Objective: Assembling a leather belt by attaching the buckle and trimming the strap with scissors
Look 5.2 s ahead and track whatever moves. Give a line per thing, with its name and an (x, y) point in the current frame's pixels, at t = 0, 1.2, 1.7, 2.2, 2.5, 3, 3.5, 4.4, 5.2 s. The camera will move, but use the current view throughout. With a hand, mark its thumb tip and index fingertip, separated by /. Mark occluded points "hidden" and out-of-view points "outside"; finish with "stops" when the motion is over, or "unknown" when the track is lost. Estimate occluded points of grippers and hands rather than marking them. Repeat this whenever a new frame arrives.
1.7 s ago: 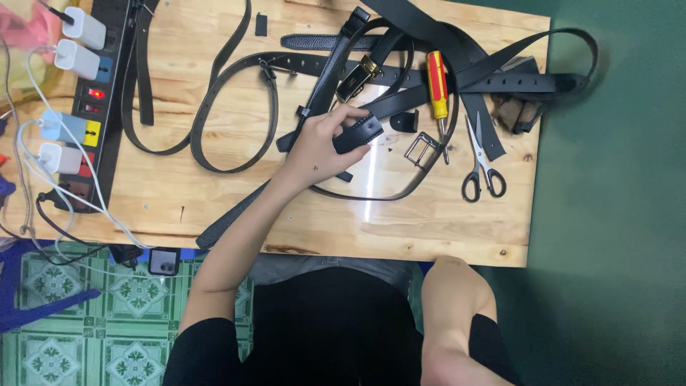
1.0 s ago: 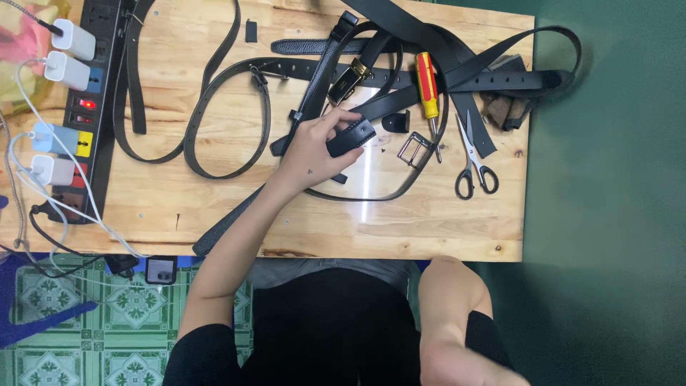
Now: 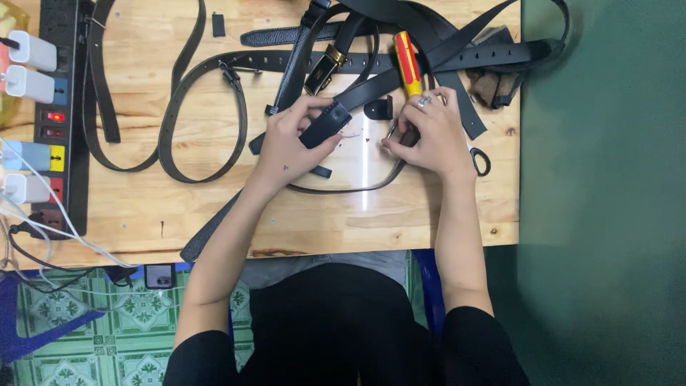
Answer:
black leather belt strap: (320, 129) (320, 131) (320, 133) (322, 135) (323, 135) (326, 158) (327, 154) (331, 157) (328, 152)
silver pin buckle: (394, 135) (393, 140) (386, 144) (388, 125) (382, 117) (373, 113) (362, 138) (361, 145) (357, 141)
left hand: (336, 133)/(333, 102) (340, 137)/(332, 102) (336, 141)/(330, 107) (336, 143)/(333, 109) (339, 143)/(333, 103) (349, 174)/(348, 116) (352, 159)/(348, 135) (357, 169)/(355, 135) (345, 152)/(341, 141)
right hand: (387, 141)/(407, 132) (388, 151)/(397, 135) (387, 147)/(386, 136) (409, 114)/(403, 107) (407, 103)/(411, 86) (392, 113)/(396, 91) (378, 133)/(371, 118) (376, 133)/(369, 121) (374, 155)/(359, 119)

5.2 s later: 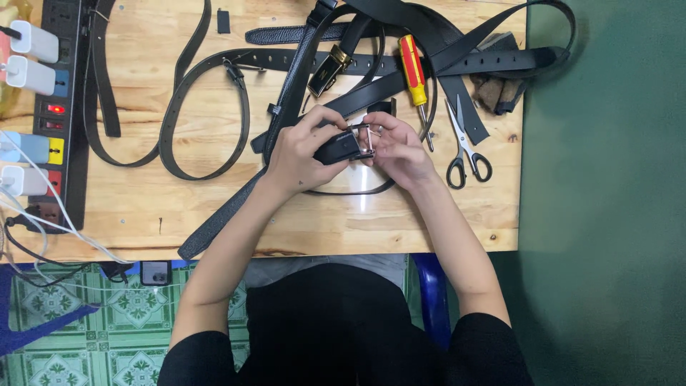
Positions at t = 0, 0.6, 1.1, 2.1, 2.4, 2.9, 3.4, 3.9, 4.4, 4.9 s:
black leather belt strap: (332, 150) (333, 148) (334, 147) (320, 141) (319, 141) (318, 135) (314, 130) (307, 124) (311, 125) (318, 131)
silver pin buckle: (361, 140) (361, 140) (358, 137) (365, 132) (363, 133) (360, 131) (354, 136) (349, 133) (353, 139) (357, 140)
left hand: (350, 151)/(346, 140) (350, 145)/(344, 139) (351, 146)/(346, 137) (342, 148)/(348, 106) (340, 148)/(348, 116) (337, 142)/(342, 114) (331, 136)/(329, 121) (322, 131)/(322, 118) (329, 134)/(329, 119) (337, 139)/(338, 117)
right hand: (378, 155)/(364, 118) (376, 149)/(365, 117) (381, 147)/(365, 114) (382, 149)/(380, 106) (374, 144)/(375, 109) (377, 133)/(369, 104) (368, 150)/(362, 125) (368, 139)/(366, 131) (353, 139)/(356, 129) (349, 144)/(351, 133)

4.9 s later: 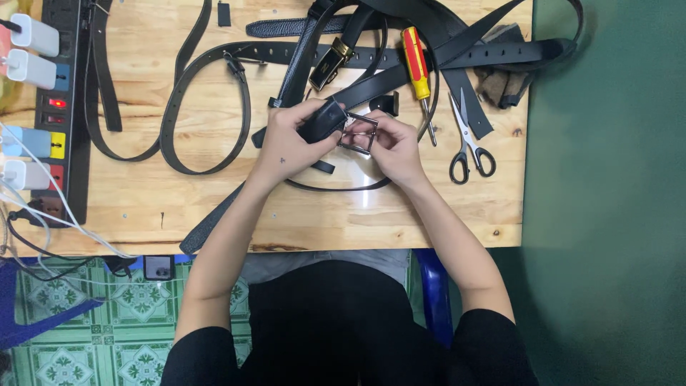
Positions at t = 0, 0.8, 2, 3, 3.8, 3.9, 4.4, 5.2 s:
black leather belt strap: (318, 124) (316, 123) (316, 126) (318, 129) (335, 157) (339, 152) (345, 126) (324, 112)
silver pin buckle: (358, 134) (352, 139) (347, 138) (358, 134) (380, 139) (381, 136) (382, 153) (382, 153)
folded black leather end piece: (384, 104) (384, 104) (384, 104) (384, 104) (384, 104) (384, 104) (386, 112) (370, 133)
small black keeper loop: (323, 167) (323, 167) (323, 167) (323, 167) (337, 165) (339, 165) (348, 148) (338, 136)
left hand: (337, 133)/(338, 110) (333, 134)/(334, 122) (335, 132)/(333, 119) (336, 136)/(341, 107) (322, 173)/(332, 151) (331, 169)/(340, 148) (341, 153)/(351, 88) (340, 141)/(338, 111)
right hand: (350, 138)/(351, 127) (349, 141)/(351, 132) (357, 139)/(360, 123) (371, 143)/(366, 134) (374, 149)/(389, 141) (377, 148)/(392, 141) (396, 126)/(392, 97) (367, 136)/(373, 106)

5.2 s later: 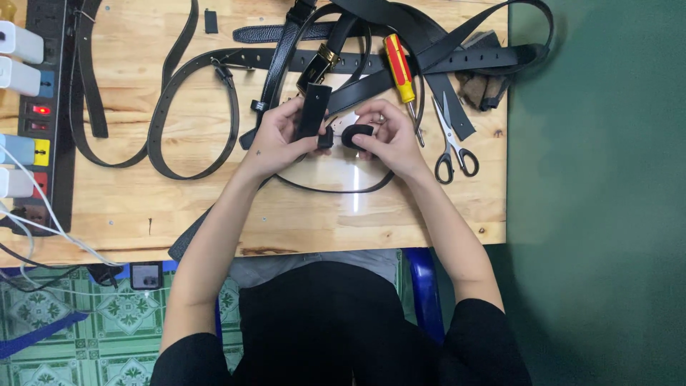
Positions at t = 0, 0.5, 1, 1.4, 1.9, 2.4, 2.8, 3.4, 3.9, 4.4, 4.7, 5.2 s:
black leather belt strap: (312, 116) (325, 128) (327, 120) (328, 121) (327, 117) (326, 117) (329, 134) (326, 146) (327, 147) (327, 149) (326, 149) (324, 144)
folded black leather end piece: (357, 135) (355, 141) (350, 135) (350, 134) (348, 128) (356, 128) (367, 113) (363, 126) (359, 136) (353, 140) (353, 137) (358, 133)
small black keeper loop: (326, 138) (333, 147) (335, 139) (338, 135) (341, 129) (349, 127) (369, 112) (368, 124) (355, 136) (349, 140) (349, 136) (356, 132)
left hand: (327, 144)/(326, 115) (335, 152)/(333, 119) (331, 146)/(327, 108) (331, 145)/(328, 105) (332, 141)/(324, 100) (324, 126)/(321, 99) (321, 137)/(335, 112) (329, 148)/(344, 122) (333, 153)/(343, 130) (333, 159)/(337, 147) (332, 161)/(337, 145) (330, 153)/(338, 136)
right hand: (354, 139)/(359, 110) (348, 144)/(349, 128) (355, 133)/(351, 121) (355, 134)/(353, 119) (353, 131)/(355, 116) (361, 124)/(359, 121) (381, 109)/(374, 109) (377, 117)/(372, 116) (361, 130)/(364, 131) (357, 138)/(362, 134) (356, 132)/(359, 130) (363, 127)/(367, 127)

